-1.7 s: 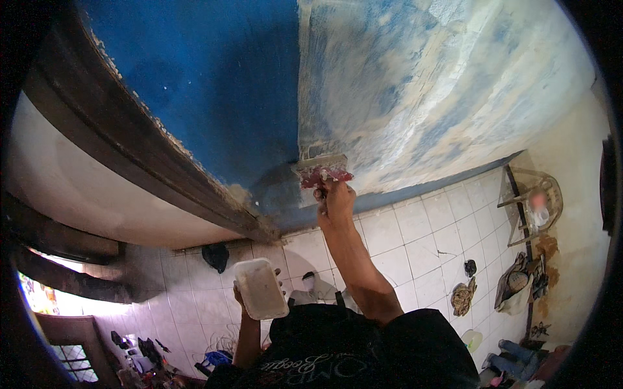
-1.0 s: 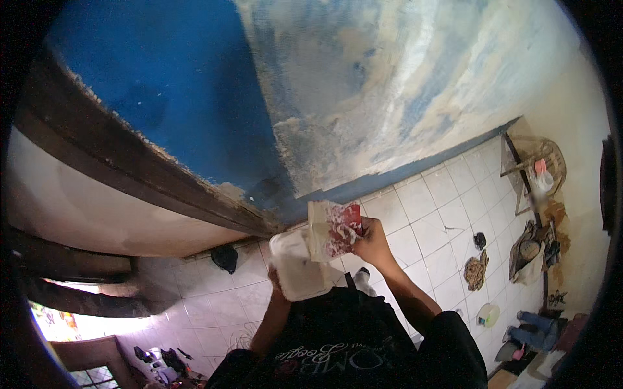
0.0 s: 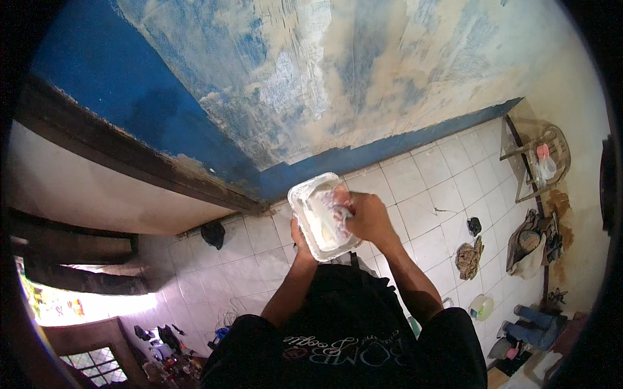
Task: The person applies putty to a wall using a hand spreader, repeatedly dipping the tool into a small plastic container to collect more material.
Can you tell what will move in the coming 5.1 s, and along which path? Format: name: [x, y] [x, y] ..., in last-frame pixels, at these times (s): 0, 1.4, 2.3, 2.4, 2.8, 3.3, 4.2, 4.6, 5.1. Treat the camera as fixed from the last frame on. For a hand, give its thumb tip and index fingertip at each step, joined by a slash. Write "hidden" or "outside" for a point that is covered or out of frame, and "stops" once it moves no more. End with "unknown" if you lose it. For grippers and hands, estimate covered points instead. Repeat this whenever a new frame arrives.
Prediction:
red putty spreader: [329, 212] [333, 189] [305, 170] [302, 169] [294, 81] [238, 57] [258, 6] [281, 23] outside
white plastic putty container: [324, 217] [319, 197] [274, 183] [273, 181] [255, 179] [241, 191] [234, 194] [225, 199] [235, 205]
left hand: [291, 213]/[319, 193] [283, 194]/[307, 174] [239, 178]/[267, 161] [239, 176]/[266, 160] [223, 176]/[246, 160] [212, 190]/[233, 176] [214, 195]/[227, 180] [197, 198]/[220, 182] [208, 203]/[232, 188]
right hand: [348, 212]/[351, 203] [341, 181]/[337, 180] [317, 166]/[312, 162] [314, 164]/[309, 159] [305, 83]/[303, 79] [231, 88]/[234, 66] [260, 6]/[268, 10] [280, 61]/[273, 39] [297, 10]/outside

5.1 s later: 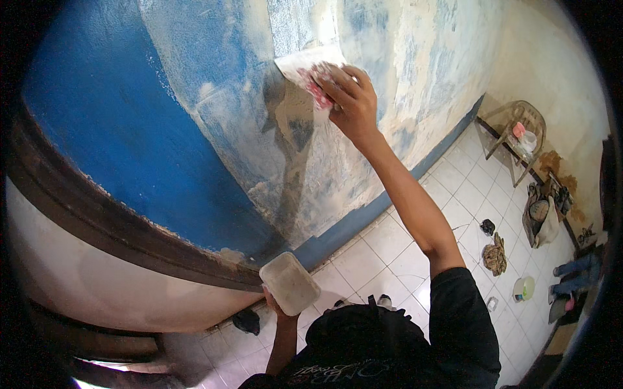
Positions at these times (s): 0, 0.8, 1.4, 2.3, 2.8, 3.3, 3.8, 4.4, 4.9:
red putty spreader: [311, 74] [304, 119] [306, 66] [308, 138] [287, 84] [317, 162] [319, 195] [307, 179] [292, 72]
right hand: [333, 96]/[320, 78] [308, 148]/[301, 130] [324, 89]/[313, 62] [313, 157]/[307, 139] [295, 116]/[288, 89] [323, 180]/[316, 165] [327, 209]/[318, 195] [313, 194]/[304, 179] [297, 106]/[294, 79]

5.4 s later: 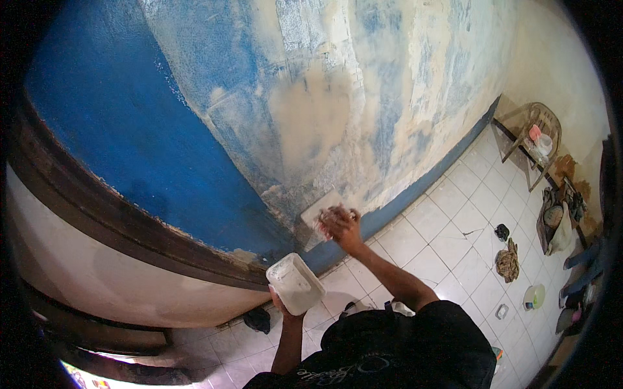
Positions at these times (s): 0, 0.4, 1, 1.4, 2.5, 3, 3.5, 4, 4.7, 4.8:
red putty spreader: [322, 214] [333, 163] [329, 125] [309, 141] [339, 172] [306, 64] [328, 202] [306, 165] [330, 74] [326, 127]
white plastic putty container: [295, 284] [297, 287] [313, 284] [307, 291] [305, 294] [303, 288] [299, 290] [299, 286] [291, 279] [290, 279]
left hand: [268, 288]/[285, 271] [270, 292]/[290, 273] [285, 288]/[303, 268] [282, 298]/[296, 278] [279, 298]/[295, 277] [277, 293]/[293, 273] [272, 294]/[289, 274] [271, 290]/[292, 270] [264, 278]/[284, 264] [262, 281]/[288, 263]
right hand: [329, 231]/[320, 218] [339, 180]/[330, 164] [335, 156]/[335, 135] [318, 167]/[307, 147] [348, 189]/[335, 173] [323, 100]/[310, 72] [337, 216]/[327, 202] [316, 187]/[303, 172] [341, 99]/[334, 79] [333, 144]/[322, 128]

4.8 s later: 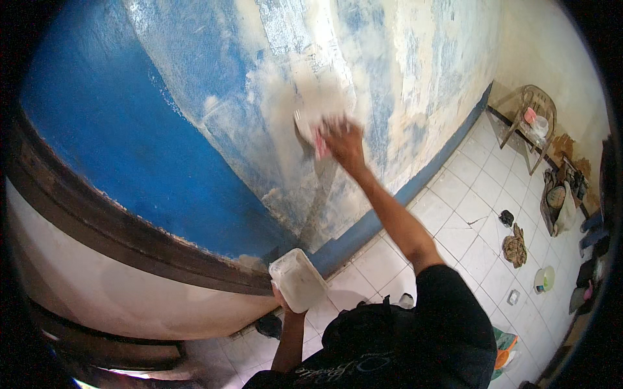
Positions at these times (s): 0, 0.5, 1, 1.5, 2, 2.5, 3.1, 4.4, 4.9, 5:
red putty spreader: [321, 126] [390, 233] [459, 195] [461, 170] [456, 160] [457, 139] [463, 125] [481, 122] stops
white plastic putty container: [298, 280] [326, 272] [423, 216] [453, 189] [447, 173] [450, 145] [458, 133] [473, 136] stops
left hand: [269, 284]/[294, 264] [299, 270]/[315, 256] [400, 214]/[413, 200] [438, 188]/[445, 177] [432, 173]/[436, 164] [432, 143]/[440, 133] [443, 132]/[447, 122] [461, 134]/[463, 130] stops
right hand: [330, 142]/[318, 128] [395, 248]/[389, 236] [460, 195]/[460, 185] [470, 173]/[471, 162] [462, 159]/[461, 147] [461, 138]/[462, 131] [467, 125]/[464, 118] [485, 122]/[481, 116] [479, 129]/[475, 121] [479, 125]/[475, 118]

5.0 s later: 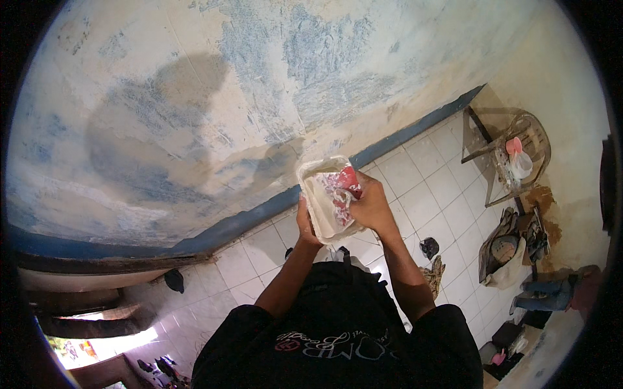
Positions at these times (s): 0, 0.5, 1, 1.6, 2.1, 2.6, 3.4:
red putty spreader: [338, 194] [330, 192] [335, 198] [345, 202] [365, 194] [350, 202] [361, 88]
white plastic putty container: [330, 199] [325, 201] [327, 200] [339, 202] [343, 198] [340, 183] [310, 182]
left hand: [297, 195]/[325, 179] [292, 195]/[320, 180] [299, 193]/[327, 183] [310, 196]/[334, 184] [312, 194]/[335, 183] [313, 182]/[336, 171] [279, 176]/[304, 164]
right hand: [339, 197]/[342, 179] [335, 197]/[335, 178] [337, 200]/[341, 184] [350, 193]/[347, 185] [377, 188]/[371, 181] [360, 195]/[357, 195] [382, 93]/[374, 78]

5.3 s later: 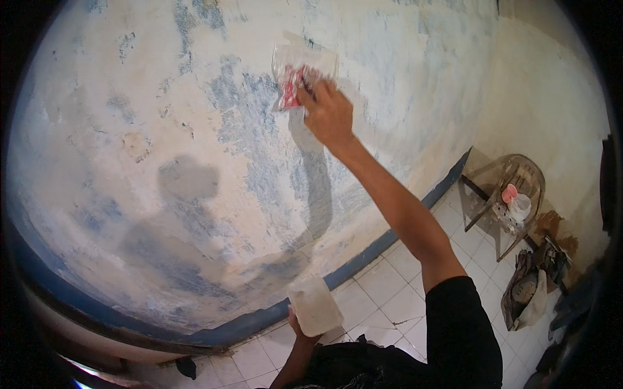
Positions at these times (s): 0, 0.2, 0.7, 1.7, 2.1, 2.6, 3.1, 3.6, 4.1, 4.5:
red putty spreader: [303, 75] [301, 137] [311, 105] [312, 46] [309, 110] [312, 150] [310, 142] [311, 132] [340, 80] [351, 61]
white plastic putty container: [314, 306] [313, 308] [311, 310] [300, 297] [300, 298] [301, 301] [301, 301] [300, 299] [300, 298] [299, 304]
right hand: [314, 108]/[302, 91] [318, 158]/[307, 147] [323, 127]/[315, 115] [330, 78]/[318, 54] [330, 130]/[318, 115] [329, 172]/[319, 162] [325, 164]/[314, 150] [327, 156]/[318, 141] [346, 88]/[347, 76] [342, 77]/[349, 70]

